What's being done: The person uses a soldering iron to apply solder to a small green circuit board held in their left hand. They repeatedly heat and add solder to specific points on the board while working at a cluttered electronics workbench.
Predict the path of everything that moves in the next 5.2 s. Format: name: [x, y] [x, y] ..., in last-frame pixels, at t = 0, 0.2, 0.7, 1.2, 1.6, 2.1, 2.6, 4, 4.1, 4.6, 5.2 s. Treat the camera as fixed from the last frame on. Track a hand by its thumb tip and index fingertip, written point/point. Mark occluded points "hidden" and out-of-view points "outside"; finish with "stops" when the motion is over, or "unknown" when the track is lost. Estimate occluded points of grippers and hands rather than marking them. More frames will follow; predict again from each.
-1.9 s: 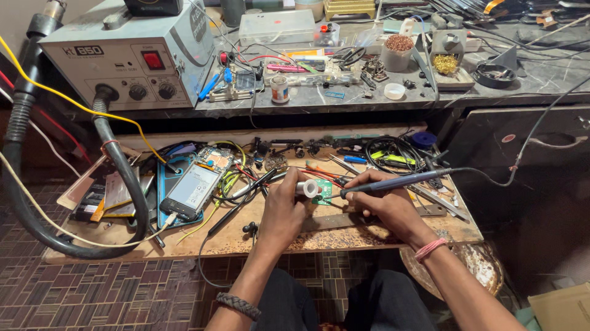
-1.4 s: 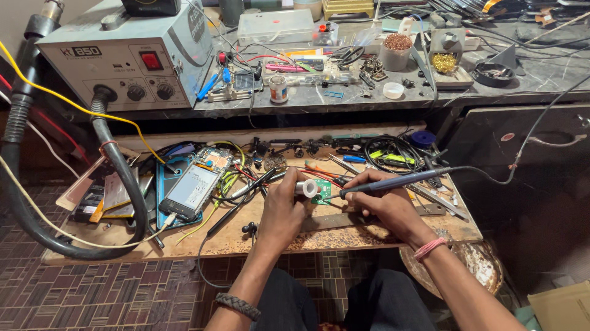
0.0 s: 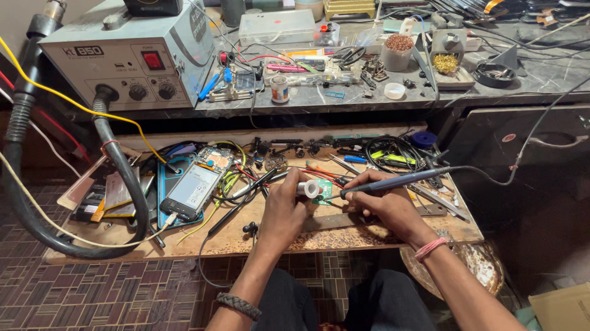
left hand: [318, 195]/[307, 186] [318, 195]/[307, 186] [313, 198]/[306, 187] [317, 192]/[309, 186] [315, 194]/[307, 186] [312, 198]/[305, 186] [315, 191]/[306, 185] [321, 207]/[312, 187] [320, 205]/[312, 183] [308, 202]/[305, 188] [322, 189]/[314, 189]
right hand: [349, 197]/[347, 190] [348, 196]/[347, 191] [353, 190]/[355, 190] [354, 183]/[361, 190] [354, 184]/[360, 189] [349, 190]/[352, 191] [353, 184]/[358, 187] [360, 179]/[352, 174] [360, 179]/[350, 175] [352, 187]/[345, 182] [348, 191]/[344, 186]

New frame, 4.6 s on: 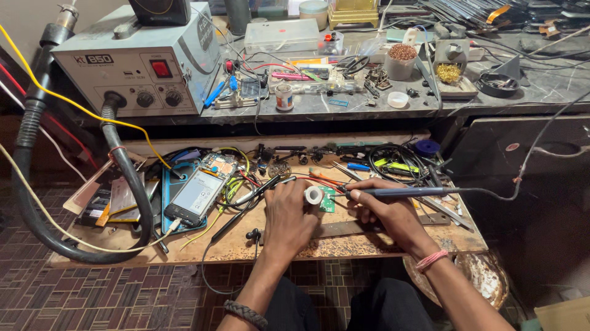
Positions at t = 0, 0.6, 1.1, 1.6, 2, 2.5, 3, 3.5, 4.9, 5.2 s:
white solder wire spool: [313, 195] [306, 204] [310, 202] [310, 203] [310, 203] [309, 204] [308, 208] stops
left hand: [312, 208]/[309, 194] [325, 196]/[317, 196] [322, 199]/[315, 196] [321, 202]/[314, 197] [322, 200]/[314, 197] [326, 199]/[316, 196] [327, 202]/[320, 199] [325, 201]/[318, 200] stops

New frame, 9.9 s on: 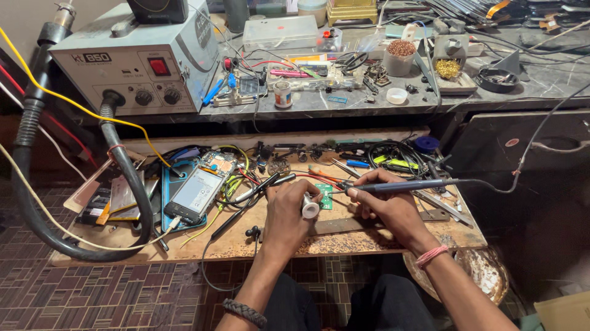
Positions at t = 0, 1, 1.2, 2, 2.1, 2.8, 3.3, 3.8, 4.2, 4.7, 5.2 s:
left hand: [322, 198]/[315, 197] [327, 195]/[306, 195] [338, 212]/[308, 192] [318, 206]/[307, 192] stops
right hand: [352, 194]/[357, 189] [360, 188]/[364, 192] [360, 190]/[363, 193] [364, 197]/[365, 201] [364, 202]/[366, 207] [364, 200]/[369, 205] [365, 200]/[368, 204] [365, 201]/[367, 205] [358, 210]/[357, 205] [362, 211]/[367, 210] [370, 189]/[366, 186]

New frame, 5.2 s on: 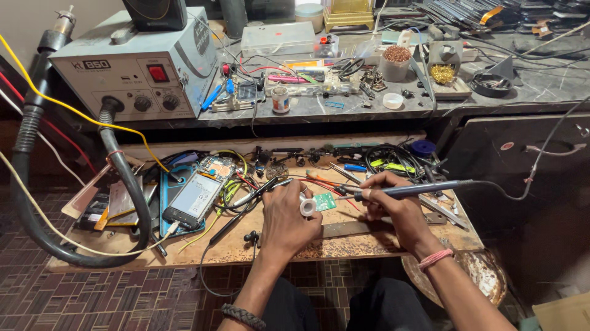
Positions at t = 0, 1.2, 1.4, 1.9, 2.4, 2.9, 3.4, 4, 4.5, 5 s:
white solder wire spool: [307, 207] [307, 203] [305, 202] [311, 211] [304, 210] [307, 210] [307, 208] [305, 205] [299, 187] [304, 189]
left hand: [313, 210]/[306, 197] [317, 199]/[307, 191] [316, 199]/[304, 191] [322, 215]/[312, 200] [316, 205]/[314, 198] [314, 210]/[312, 199] [316, 204]/[305, 189] [317, 201]/[308, 196] [303, 195]/[301, 174] [305, 198]/[308, 180]
right hand: [368, 191]/[364, 188] [360, 190]/[354, 188] [359, 191]/[353, 189] [361, 188]/[355, 187] [364, 185]/[358, 185] [365, 185]/[358, 184] [364, 182]/[352, 178] [355, 190]/[347, 178] [356, 190]/[347, 179] [360, 185]/[348, 182]

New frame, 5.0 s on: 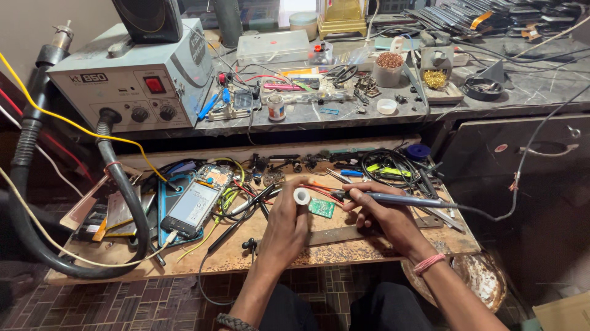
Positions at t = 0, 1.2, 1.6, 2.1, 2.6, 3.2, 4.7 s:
white solder wire spool: [301, 197] [311, 207] [326, 220] [328, 220] [324, 210] [310, 202] [307, 205]
left hand: [303, 206]/[305, 188] [312, 214]/[317, 203] [325, 230]/[330, 211] [328, 232]/[329, 210] [328, 222]/[324, 208] [316, 209]/[313, 204] [311, 212]/[308, 207]
right hand: [356, 192]/[344, 189] [347, 205]/[338, 192] [341, 220]/[337, 196] [341, 220]/[337, 201] [345, 214]/[337, 200] [349, 210]/[341, 195] [361, 195]/[351, 191]

